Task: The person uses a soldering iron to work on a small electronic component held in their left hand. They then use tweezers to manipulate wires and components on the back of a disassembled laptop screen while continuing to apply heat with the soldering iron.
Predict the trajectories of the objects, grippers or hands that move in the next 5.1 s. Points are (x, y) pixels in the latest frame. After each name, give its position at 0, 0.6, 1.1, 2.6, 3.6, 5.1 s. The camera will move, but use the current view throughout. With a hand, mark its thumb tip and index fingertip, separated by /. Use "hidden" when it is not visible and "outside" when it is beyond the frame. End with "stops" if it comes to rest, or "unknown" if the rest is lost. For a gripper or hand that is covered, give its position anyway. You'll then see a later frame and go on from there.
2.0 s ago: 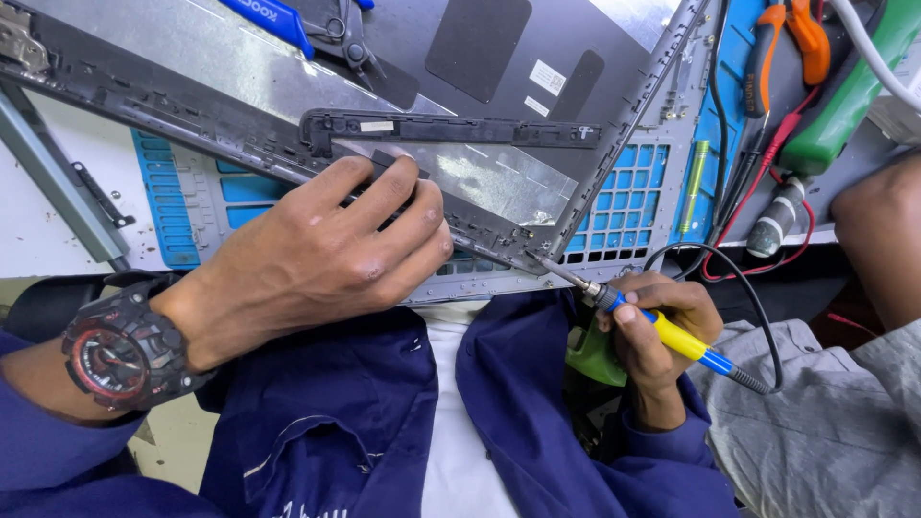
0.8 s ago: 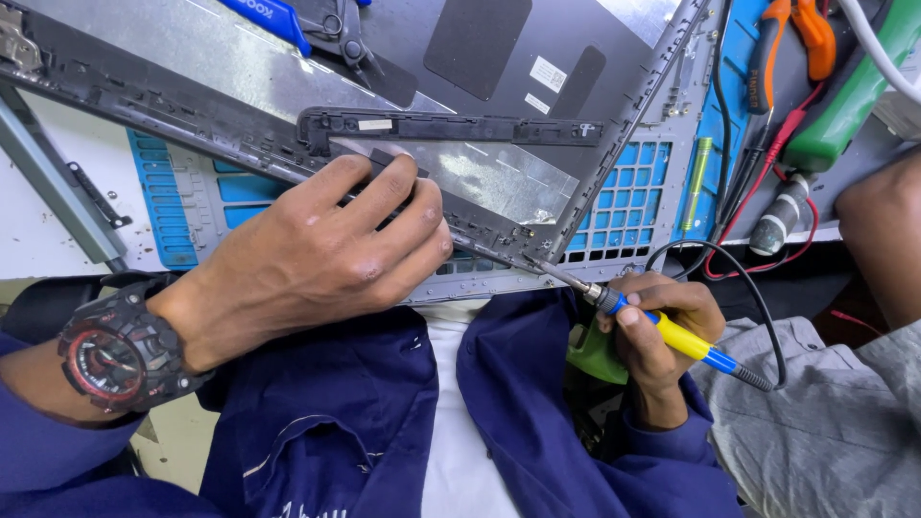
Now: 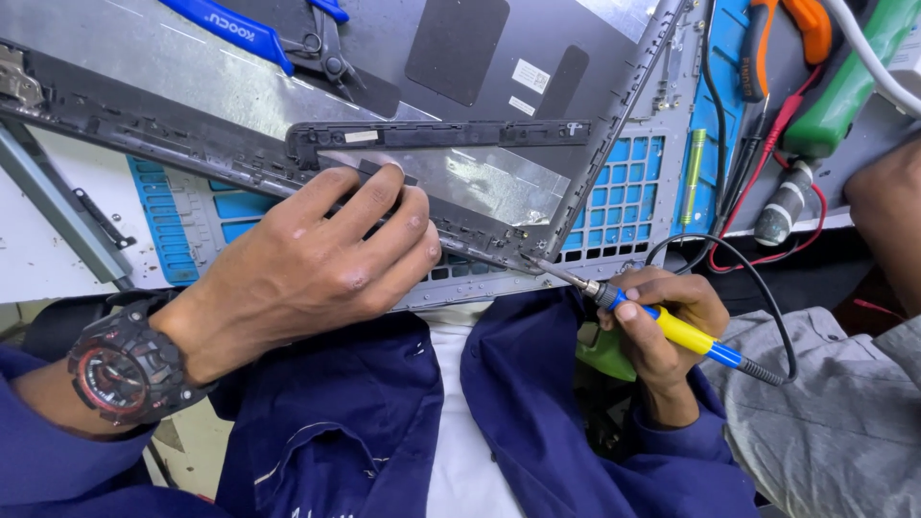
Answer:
blue and yellow soldering iron: (655, 319) (644, 327) (681, 323) (322, 440) (260, 386) (270, 371)
laptop screen back cover: (328, 55) (324, 52) (326, 40) outside outside outside
left hand: (425, 219)/(405, 229) (421, 219)/(409, 227) (413, 222)/(414, 226) (320, 493)/(391, 455) (260, 418)/(312, 388) (268, 406)/(310, 382)
right hand: (623, 301)/(640, 302) (601, 318)/(624, 310) (636, 316)/(664, 301) (442, 367)/(418, 357) (795, 251)/(793, 244) (747, 181)/(764, 165)

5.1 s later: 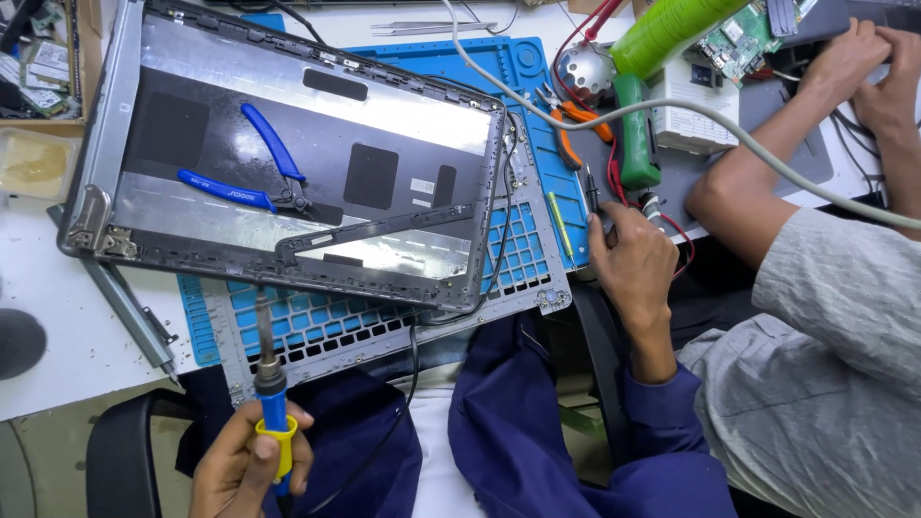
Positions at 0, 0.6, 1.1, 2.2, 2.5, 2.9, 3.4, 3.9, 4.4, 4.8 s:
blue and yellow soldering iron: (273, 407) (366, 286) (322, 266) (346, 292) (379, 311) (390, 308) stops
metal tweezers: (433, 27) (433, 27) (410, 26) (538, 242) (479, 250) (480, 255) (479, 259) (485, 258) (491, 251) (494, 244)
left hand: (272, 429)/(305, 421) (341, 314)/(377, 336) (300, 288)/(348, 309) (323, 305)/(359, 336) (360, 324)/(379, 360) (376, 318)/(382, 357) (378, 319)/(380, 360) (379, 322)/(382, 355) (378, 320)/(378, 358) (372, 318)/(379, 357)
right hand: (594, 219)/(604, 207) (567, 200)/(578, 187) (457, 30)/(439, 31) (546, 262)/(550, 237) (485, 259)/(468, 257) (483, 263)/(464, 266) (484, 268)/(467, 267) (489, 266)/(475, 263) (496, 258)/(479, 260) (502, 252)/(485, 254)

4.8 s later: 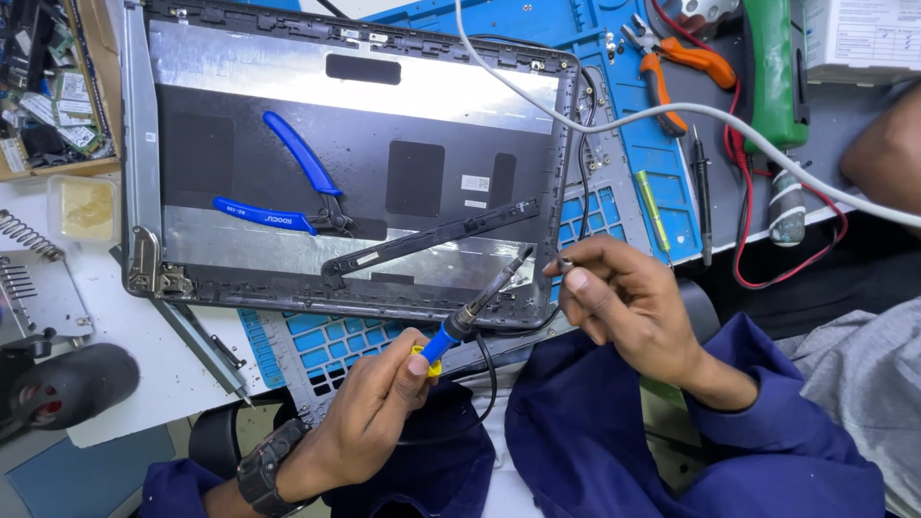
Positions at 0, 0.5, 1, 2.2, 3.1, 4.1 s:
metal tweezers: (566, 265) (554, 279) (662, 190) (560, 270) (566, 269) (608, 228)
left hand: (422, 359)/(434, 390) (429, 363)/(436, 395) (422, 367)/(432, 399) (447, 372)/(430, 368) (433, 364)/(430, 348) (426, 364)/(422, 347)
right hand: (576, 274)/(554, 271) (559, 285)/(542, 285) (662, 200)/(655, 215) (565, 277)/(555, 274) (569, 282)/(558, 271) (608, 235)/(595, 237)

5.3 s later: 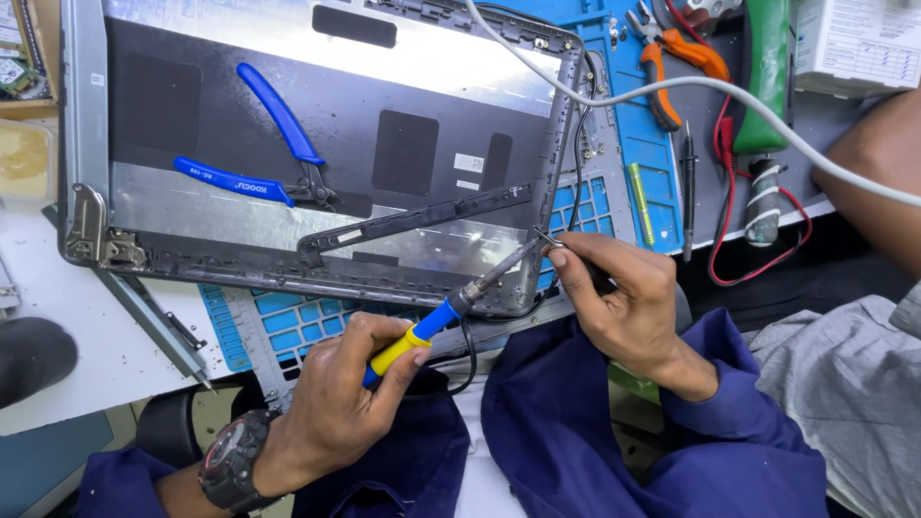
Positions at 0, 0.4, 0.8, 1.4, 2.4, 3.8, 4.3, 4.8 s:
metal tweezers: (558, 245) (563, 234) (637, 206) (568, 248) (582, 228) (575, 255) (559, 267) (569, 260)
left hand: (421, 357)/(407, 333) (421, 350)/(408, 330) (418, 366)/(397, 339) (418, 354)/(401, 329) (405, 341)/(415, 291) (405, 347)/(414, 338) (400, 343)/(419, 351) (397, 339)/(420, 338)
right hand: (557, 255)/(552, 247) (565, 240)/(561, 242) (640, 209)/(621, 217) (569, 258)/(553, 248) (586, 235)/(567, 239) (577, 261)/(560, 258) (563, 274)/(545, 275) (574, 267)/(554, 266)

